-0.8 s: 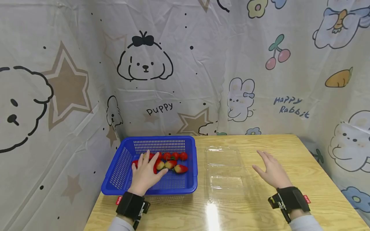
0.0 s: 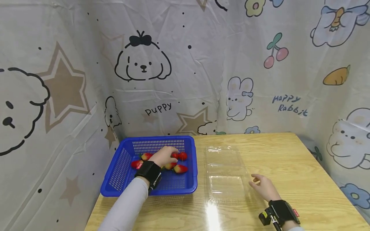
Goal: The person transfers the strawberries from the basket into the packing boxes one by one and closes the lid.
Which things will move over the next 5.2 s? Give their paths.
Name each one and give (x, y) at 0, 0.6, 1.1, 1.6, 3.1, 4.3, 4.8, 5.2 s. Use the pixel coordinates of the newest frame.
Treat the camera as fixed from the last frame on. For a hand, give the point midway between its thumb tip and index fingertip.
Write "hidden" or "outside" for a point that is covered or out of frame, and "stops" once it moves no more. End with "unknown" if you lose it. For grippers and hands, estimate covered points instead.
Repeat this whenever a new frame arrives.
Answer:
red and yellow strawberry: (180, 169) (180, 169) (183, 169) (184, 169) (231, 159) (227, 186) (224, 186) (224, 186)
left hand: (175, 155) (177, 164) (177, 167) (178, 167) (223, 160) (219, 183) (222, 181) (217, 154)

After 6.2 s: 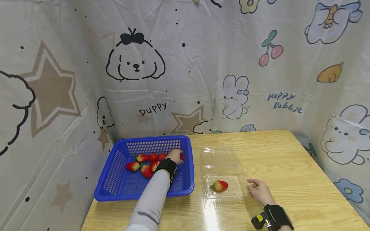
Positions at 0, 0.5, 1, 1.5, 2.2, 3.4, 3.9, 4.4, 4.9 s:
small round red strawberry: (182, 156) (182, 160) (182, 162) (179, 163) (211, 138) (231, 185) stops
left hand: (179, 155) (179, 159) (179, 160) (178, 159) (209, 137) (226, 185) (227, 183) (219, 162) (185, 139)

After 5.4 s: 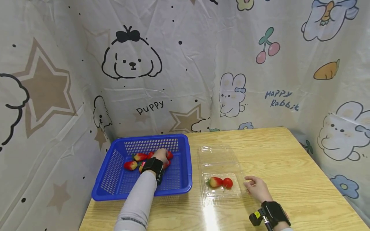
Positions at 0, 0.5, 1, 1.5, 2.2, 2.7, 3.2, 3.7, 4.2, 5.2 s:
red and yellow strawberry: (166, 164) (168, 164) (169, 163) (175, 154) (212, 136) (230, 172) (225, 188) (224, 190) (224, 190) (221, 190)
left hand: (165, 158) (165, 161) (166, 163) (168, 155) (207, 136) (223, 170) (219, 187) (216, 188) (217, 188) (186, 127)

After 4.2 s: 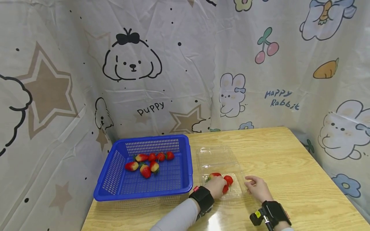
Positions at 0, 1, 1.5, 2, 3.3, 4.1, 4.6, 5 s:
small round red strawberry: (169, 155) hidden hidden (172, 157) (178, 149) (222, 147) (228, 182) (227, 187)
left hand: (218, 188) (186, 127) (174, 146) (170, 156) (174, 147) (217, 148) (221, 181) (221, 183)

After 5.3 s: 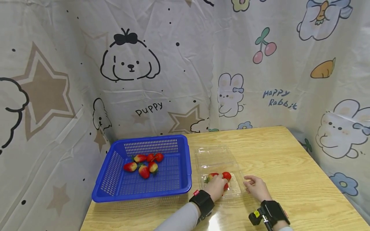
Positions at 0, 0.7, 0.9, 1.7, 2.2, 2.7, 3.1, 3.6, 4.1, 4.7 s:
small round red strawberry: (159, 157) (159, 157) (159, 157) (163, 159) (165, 160) (170, 152) (175, 144) (209, 140) (233, 175) (231, 188)
left hand: (219, 183) (213, 154) (202, 141) (164, 150) (162, 159) unknown

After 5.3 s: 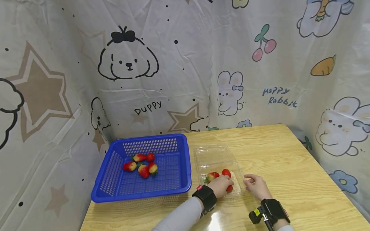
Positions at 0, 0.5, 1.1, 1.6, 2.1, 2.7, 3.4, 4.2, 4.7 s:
small round red strawberry: (150, 157) (150, 157) hidden hidden hidden (158, 159) (181, 139) (233, 173) (238, 186)
left hand: (225, 186) (216, 168) (166, 138) (155, 153) (153, 158) (155, 159) (178, 140) (228, 169) (235, 184)

